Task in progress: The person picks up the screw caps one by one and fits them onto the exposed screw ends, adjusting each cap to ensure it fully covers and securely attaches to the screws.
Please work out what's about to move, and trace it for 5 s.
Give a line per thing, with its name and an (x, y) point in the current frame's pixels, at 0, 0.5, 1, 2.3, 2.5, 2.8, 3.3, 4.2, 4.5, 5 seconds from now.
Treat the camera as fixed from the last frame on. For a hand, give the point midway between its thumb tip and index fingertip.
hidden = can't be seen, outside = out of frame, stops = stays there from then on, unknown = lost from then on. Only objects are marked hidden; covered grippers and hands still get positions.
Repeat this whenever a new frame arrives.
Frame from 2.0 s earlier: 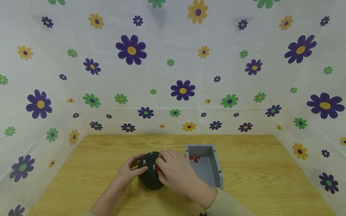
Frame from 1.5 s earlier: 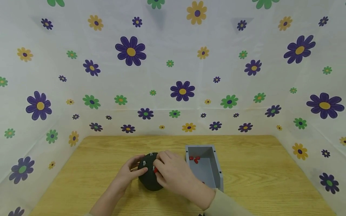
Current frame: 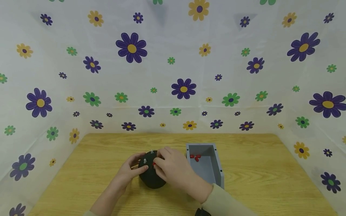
right hand: (150, 161) (150, 160) (150, 162) (152, 164) (154, 165) (156, 165) (162, 164) (169, 165) (171, 165) (174, 165)

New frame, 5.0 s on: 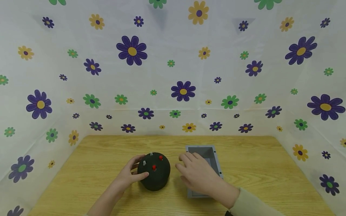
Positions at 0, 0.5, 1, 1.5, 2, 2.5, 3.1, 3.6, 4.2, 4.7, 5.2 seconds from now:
right hand: (174, 167) (177, 166) (181, 162) (184, 161) (186, 161) (188, 159) (189, 159) stops

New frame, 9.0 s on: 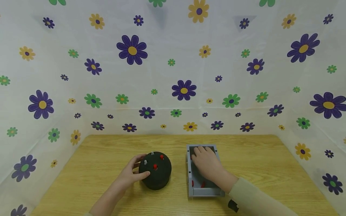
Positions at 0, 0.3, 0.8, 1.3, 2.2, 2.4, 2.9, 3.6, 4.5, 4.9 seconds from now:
right hand: (189, 156) (189, 156) (188, 157) (189, 158) (187, 158) (187, 157) (187, 155) (184, 155) (180, 157) (178, 157)

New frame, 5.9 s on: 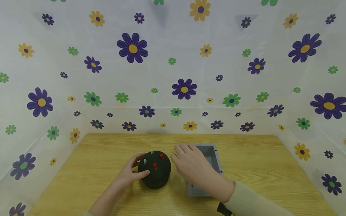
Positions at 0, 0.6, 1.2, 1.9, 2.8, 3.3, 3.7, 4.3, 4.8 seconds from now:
right hand: (172, 156) (167, 157) (162, 158) (159, 158) (153, 158) (150, 159) (149, 158) stops

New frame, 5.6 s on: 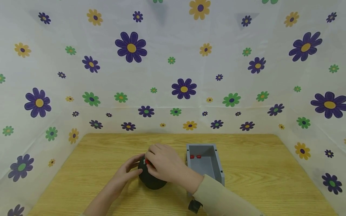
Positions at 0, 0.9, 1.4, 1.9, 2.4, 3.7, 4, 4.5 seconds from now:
right hand: (144, 158) (141, 157) (140, 155) (142, 156) (143, 158) (148, 159) (150, 160) (157, 159)

